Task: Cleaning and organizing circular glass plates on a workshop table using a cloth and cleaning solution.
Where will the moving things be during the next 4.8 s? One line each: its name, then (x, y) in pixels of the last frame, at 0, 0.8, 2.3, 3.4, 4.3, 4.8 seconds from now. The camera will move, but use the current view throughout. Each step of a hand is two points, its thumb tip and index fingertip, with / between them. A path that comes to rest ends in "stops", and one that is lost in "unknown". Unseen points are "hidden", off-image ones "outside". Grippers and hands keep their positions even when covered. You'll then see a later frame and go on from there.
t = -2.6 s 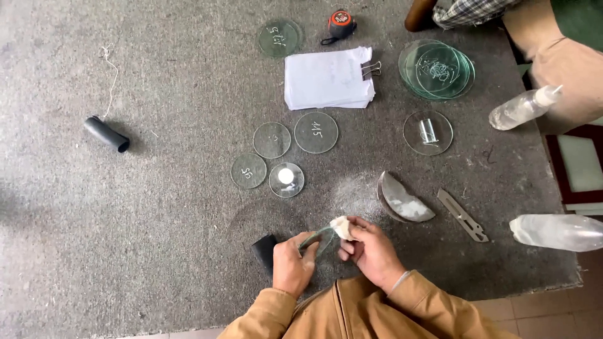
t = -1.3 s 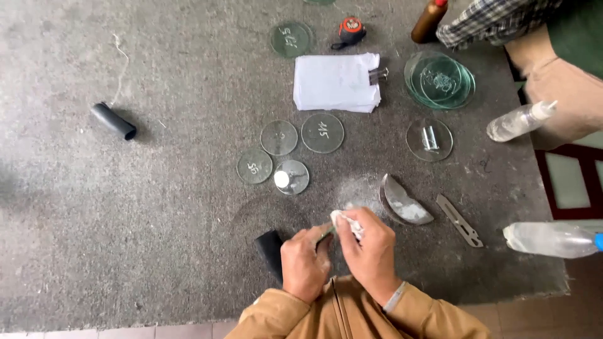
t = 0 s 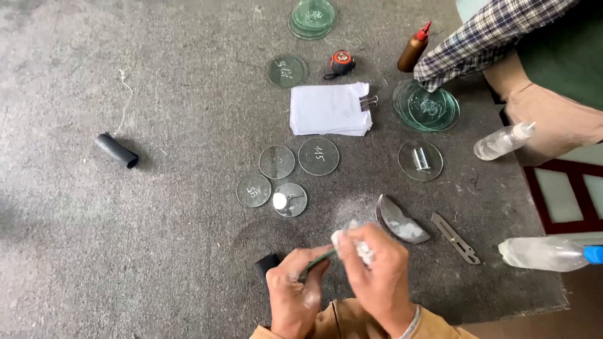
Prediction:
large clear glass disc: (318, 261) (310, 257) (318, 281) (320, 262) (321, 258) (320, 250)
crumpled white cloth: (354, 247) (363, 242) (353, 299) (352, 256) (343, 270) (328, 280)
left hand: (327, 258)/(332, 248) (315, 259)/(294, 271) (309, 253)/(310, 261) (314, 244)/(318, 248) (309, 243)/(307, 274) (307, 242)/(309, 253)
right hand: (337, 242)/(341, 248) (349, 234)/(349, 243) (343, 299)/(331, 293) (341, 253)/(332, 243) (335, 264)/(326, 264) (323, 272)/(319, 271)

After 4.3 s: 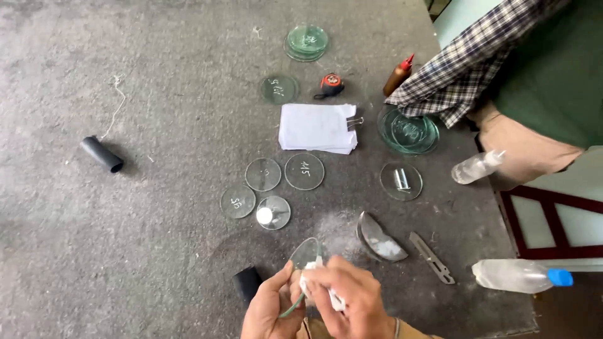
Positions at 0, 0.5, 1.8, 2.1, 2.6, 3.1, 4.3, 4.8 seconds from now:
large clear glass disc: (301, 276) (301, 268) (306, 261) (309, 261) (303, 265) (309, 285) (315, 311) (309, 257)
crumpled white cloth: (320, 285) (306, 296) (340, 258) (349, 234) (363, 261) (361, 266) (356, 285) (348, 264)
left hand: (290, 261)/(287, 292) (288, 260)/(290, 271) (299, 263)/(310, 255) (300, 260)/(297, 265) (297, 262)/(295, 250) (311, 287)/(317, 267) (320, 312)/(325, 304) (303, 247)/(307, 240)
right hand: (313, 278)/(304, 279) (301, 287)/(297, 286) (326, 256)/(325, 255) (342, 226)/(337, 228) (358, 258)/(350, 246) (351, 261)/(348, 260) (344, 270)/(350, 288) (351, 249)/(344, 266)

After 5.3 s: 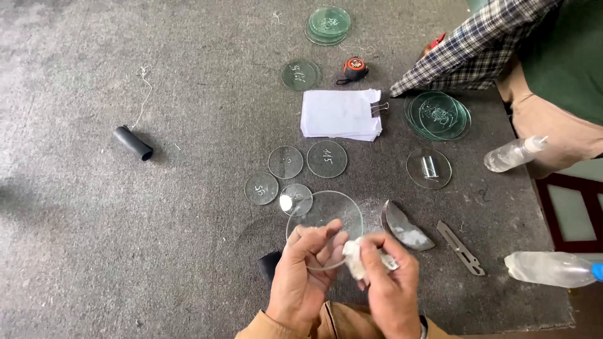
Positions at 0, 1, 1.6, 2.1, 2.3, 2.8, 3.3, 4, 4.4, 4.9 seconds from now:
large clear glass disc: (325, 230) (243, 158) (243, 145) (243, 138) stops
crumpled white cloth: (364, 259) (398, 273) (383, 236) hidden hidden hidden (375, 211) (374, 257) (377, 253) (371, 250)
brown squeeze bottle with red nozzle: (432, 47) (432, 47) (432, 47) (432, 47) (432, 47) (424, 58) (362, 112) (335, 250) (327, 256) (332, 252)
left hand: (327, 232)/(314, 235) (238, 169)/(234, 158) (231, 156)/(220, 149) (332, 128)/(327, 116) (391, 91)/(383, 71) (419, 75)/(416, 61) (348, 145)/(340, 119) (324, 263)/(321, 230) (318, 270)/(314, 234) (310, 268)/(312, 232)
right hand: (360, 249)/(350, 257) (400, 264)/(394, 267) (388, 238)/(379, 230) outside outside outside (396, 192)/(388, 199) (371, 252)/(377, 245) (370, 259)/(372, 238) (368, 253)/(368, 238)

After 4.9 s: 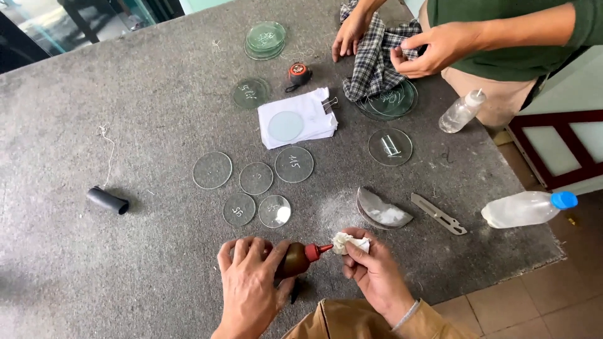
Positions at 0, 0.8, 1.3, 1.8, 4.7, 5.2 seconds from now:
crumpled white cloth: (350, 244) (343, 247) (342, 247) (349, 255) (306, 159) (298, 160)
brown squeeze bottle with red nozzle: (295, 259) (297, 262) (292, 259) (211, 256) (198, 257) (198, 257)
black rubber sleeve: (296, 290) (296, 290) (296, 290) (296, 290) hidden (282, 272)
left hand: (293, 278)/(285, 243) (288, 276)/(286, 253) (279, 268)/(283, 246) (234, 257)/(208, 247) unknown
right hand: (347, 248)/(345, 234) (340, 253)/(335, 237) (338, 252)/(333, 238) (350, 256)/(346, 245) (306, 156)/(311, 135) (298, 159)/(294, 154)

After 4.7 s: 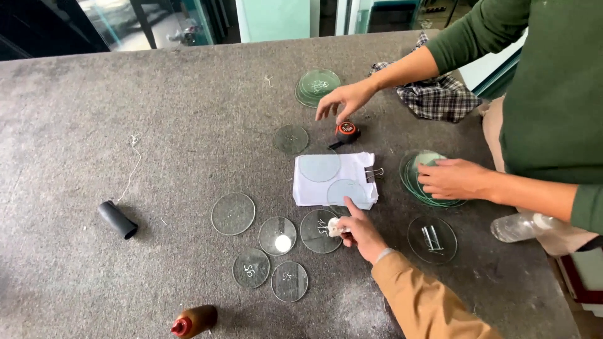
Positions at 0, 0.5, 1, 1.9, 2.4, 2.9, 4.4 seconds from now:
crumpled white cloth: (335, 227) (329, 231) outside (365, 330) outside outside outside
small clear glass disc: (289, 282) (289, 282) (289, 277) (307, 332) outside outside outside
right hand: (337, 225)/(345, 200) (329, 230)/(326, 223) outside (359, 331)/(357, 319) outside/(339, 333) outside/(343, 333) outside/(355, 334)

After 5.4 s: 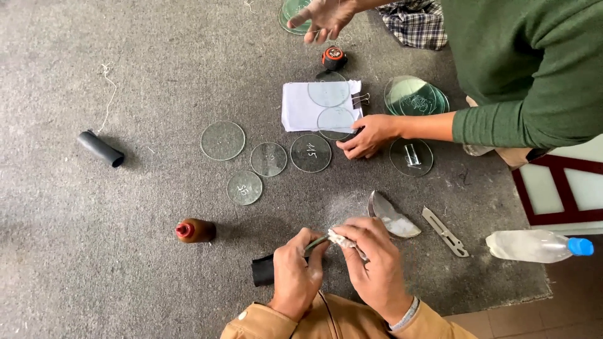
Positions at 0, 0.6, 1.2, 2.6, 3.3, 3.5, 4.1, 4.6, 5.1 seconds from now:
crumpled white cloth: (345, 242) (356, 228) (347, 226) (347, 235) (325, 254) (332, 238) (327, 243) (358, 234) (344, 241)
small clear glass disc: (317, 243) (324, 242) (317, 244) (316, 251) (308, 248) (310, 251) (309, 257) (291, 227) (294, 239)
left hand: (325, 242)/(323, 244) (320, 248)/(329, 240) (313, 232)/(314, 216) (323, 228)/(315, 233) (307, 226)/(307, 230) (310, 228)/(308, 237) (313, 238)/(316, 236) (288, 225)/(279, 216) (225, 243)/(164, 250)
right hand: (342, 241)/(337, 228) (354, 233)/(353, 216) (345, 232)/(344, 218) (345, 241)/(345, 229) (321, 257)/(318, 248) (325, 243)/(324, 234) (316, 242)/(316, 240) (360, 226)/(355, 222) (348, 245)/(345, 232)

